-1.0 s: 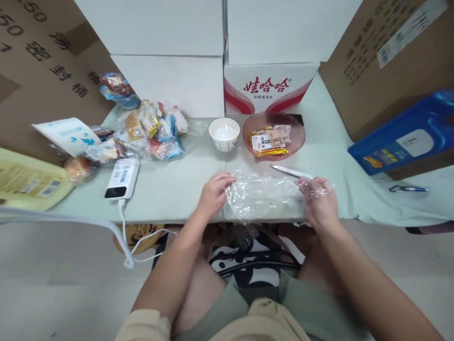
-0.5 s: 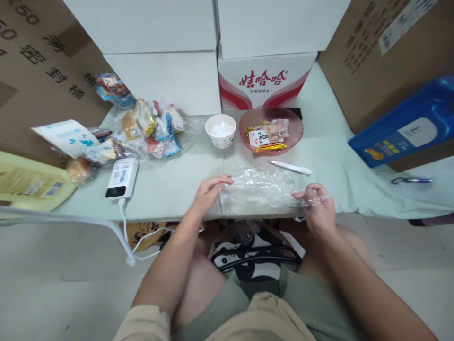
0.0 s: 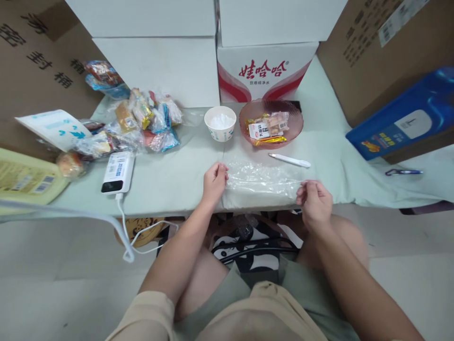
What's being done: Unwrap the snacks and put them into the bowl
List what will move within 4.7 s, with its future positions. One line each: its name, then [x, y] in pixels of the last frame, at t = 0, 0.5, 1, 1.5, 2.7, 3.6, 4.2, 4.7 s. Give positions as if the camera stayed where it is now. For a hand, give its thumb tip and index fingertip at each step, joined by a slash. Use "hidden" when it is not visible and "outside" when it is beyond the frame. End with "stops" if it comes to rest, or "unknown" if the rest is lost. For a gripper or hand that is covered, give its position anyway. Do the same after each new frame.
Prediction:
clear plastic wrap: [261, 185] [260, 184] [253, 183] [261, 189] [256, 177] [248, 174] [249, 178] [251, 165]
left hand: [225, 162]/[228, 173] [223, 167]/[225, 177] [227, 168]/[220, 154] [236, 167]/[235, 164] [251, 169]/[247, 163] [233, 170]/[237, 156] [242, 164]/[236, 165] [247, 161]/[246, 166]
right hand: [308, 179]/[301, 186] [296, 186]/[293, 190] [286, 194]/[294, 180] [279, 174]/[281, 167] [263, 164]/[259, 161] [270, 167]/[265, 164] [258, 174]/[265, 151] [264, 160]/[261, 156]

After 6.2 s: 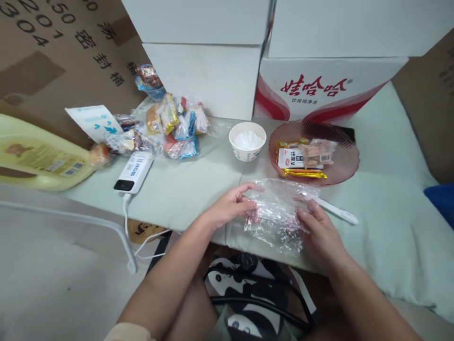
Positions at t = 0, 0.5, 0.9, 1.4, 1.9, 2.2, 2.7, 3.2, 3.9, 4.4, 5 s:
clear plastic wrap: [278, 214] [275, 211] [275, 204] [278, 208] [277, 208] [277, 207] [273, 216] [295, 186] [243, 146] [245, 142] [247, 136]
blue snack packet: [187, 125] [187, 125] [187, 125] [187, 125] [187, 125] [187, 125] [187, 125] [187, 125] [187, 125] [186, 130] [273, 192]
clear plastic wrap: [187, 125] [187, 125] [187, 125] [187, 125] [187, 125] [187, 125] [187, 125] [187, 125] [187, 125] [186, 130] [275, 194]
left hand: [262, 205]/[263, 193] [263, 205]/[256, 202] [262, 203]/[255, 179] [284, 220]/[284, 208] [278, 205]/[273, 200] [273, 201]/[270, 200] [273, 207]/[264, 205] [251, 191]/[252, 181] [243, 197]/[244, 197] unknown
right hand: [296, 208]/[291, 200] [288, 219]/[294, 217] [290, 212]/[292, 210] [283, 220]/[276, 220] [280, 219]/[288, 197] [286, 215]/[290, 198] [265, 220]/[271, 216] [295, 187]/[310, 183] [235, 151]/[232, 153] [180, 135]/[181, 133] [277, 214]/[282, 210]

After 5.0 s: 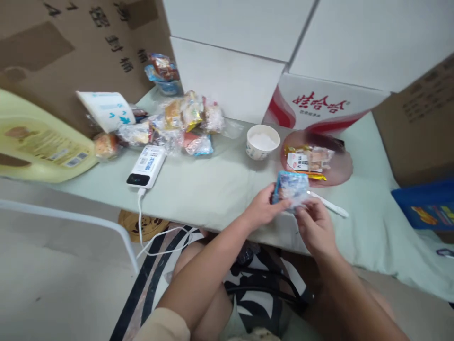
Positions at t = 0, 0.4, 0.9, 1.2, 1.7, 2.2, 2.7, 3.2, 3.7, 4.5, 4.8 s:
blue snack packet: [292, 189] [272, 191] [280, 189] [276, 187] [271, 188] [297, 202] [286, 204] [286, 202] [290, 205] [286, 208] [297, 212]
clear plastic wrap: [293, 190] [273, 191] [279, 189] [275, 187] [270, 188] [290, 197] [270, 196] [278, 201] [278, 207] [273, 225] [274, 221]
white utility knife: [328, 204] [324, 201] [298, 201] [301, 204] [324, 201] stops
left hand: [296, 202]/[291, 188] [281, 191]/[270, 176] [291, 202]/[273, 167] [288, 199]/[268, 165] [278, 197]/[272, 185] [295, 193]/[279, 191] [262, 180]/[252, 173] [275, 200]/[271, 192] [268, 195]/[263, 195] [285, 196]/[278, 201] [293, 198]/[279, 198]
right hand: [298, 206]/[302, 203] [329, 206]/[328, 196] [309, 208]/[296, 202] [310, 207]/[299, 203] [324, 207]/[320, 197] [309, 215]/[312, 192] [321, 207]/[312, 198] [313, 216]/[307, 214] [306, 231]/[293, 224] [291, 224]/[289, 208] [294, 224]/[295, 201]

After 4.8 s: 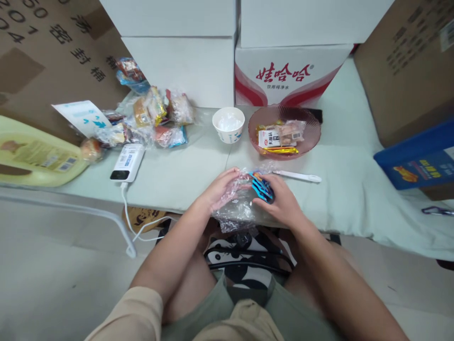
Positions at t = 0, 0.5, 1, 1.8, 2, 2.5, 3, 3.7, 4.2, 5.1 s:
blue snack packet: [261, 188] [269, 176] [288, 127] [273, 140] stops
clear plastic wrap: [240, 199] [241, 199] [245, 193] [241, 194] [239, 196] [240, 200] [241, 199] [248, 192] [253, 199] [263, 184]
left hand: [244, 172]/[237, 175] [252, 171]/[245, 177] [239, 169]/[238, 175] [231, 180]/[235, 165] [222, 166]/[223, 163] [231, 174]/[233, 175] [216, 155]/[217, 163] [224, 167]/[222, 158] [226, 177]/[225, 170] [225, 157]/[223, 155]
right hand: [255, 198]/[255, 177] [270, 181]/[264, 172] [286, 129]/[288, 109] [269, 207]/[258, 184] [272, 209]/[263, 185] [270, 214]/[264, 191] [278, 210]/[279, 191] [303, 170]/[299, 165] [289, 172]/[289, 172] [309, 167]/[312, 169]

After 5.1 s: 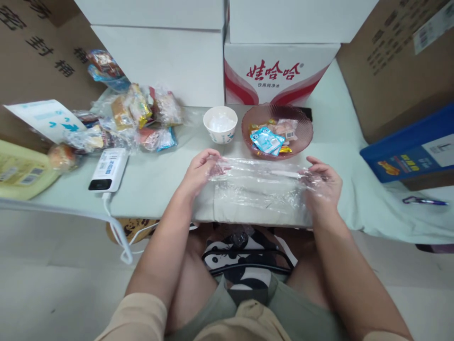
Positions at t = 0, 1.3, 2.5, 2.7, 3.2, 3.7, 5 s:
clear plastic wrap: [261, 187] [253, 178] [255, 211] [250, 217] [246, 187] [246, 188] [258, 199]
left hand: [221, 160]/[218, 158] [221, 165]/[209, 143] [235, 190]/[234, 153] [242, 186]/[239, 155] [226, 160]/[221, 147] [249, 180]/[246, 169] [243, 186]/[242, 182]
right hand: [305, 168]/[307, 169] [290, 179]/[307, 155] [273, 196]/[270, 181] [251, 205]/[249, 199] [256, 188]/[261, 191] [261, 186]/[257, 178] [275, 178]/[278, 175]

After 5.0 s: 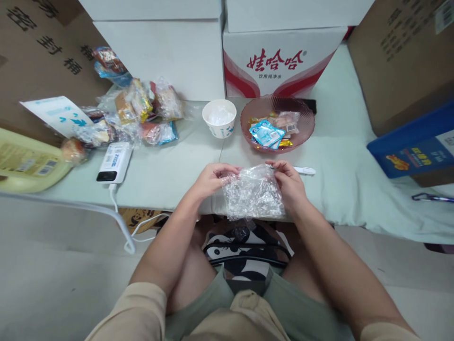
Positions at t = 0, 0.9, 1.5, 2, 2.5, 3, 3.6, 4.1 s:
clear plastic wrap: [253, 192] [249, 176] [250, 180] [252, 183] [256, 169] [251, 169] [251, 178] [203, 114]
left hand: [238, 179]/[238, 175] [241, 176]/[237, 172] [243, 175]/[244, 171] [235, 181]/[240, 175] [253, 184]/[246, 168] [249, 174]/[245, 162] [248, 181]/[244, 176] [205, 159]/[207, 158]
right hand: [271, 171]/[275, 169] [270, 173]/[282, 154] [259, 180]/[259, 177] [270, 176]/[267, 167] [269, 177]/[271, 181] [264, 176]/[264, 173] [253, 188]/[259, 179] [213, 120]/[210, 119]

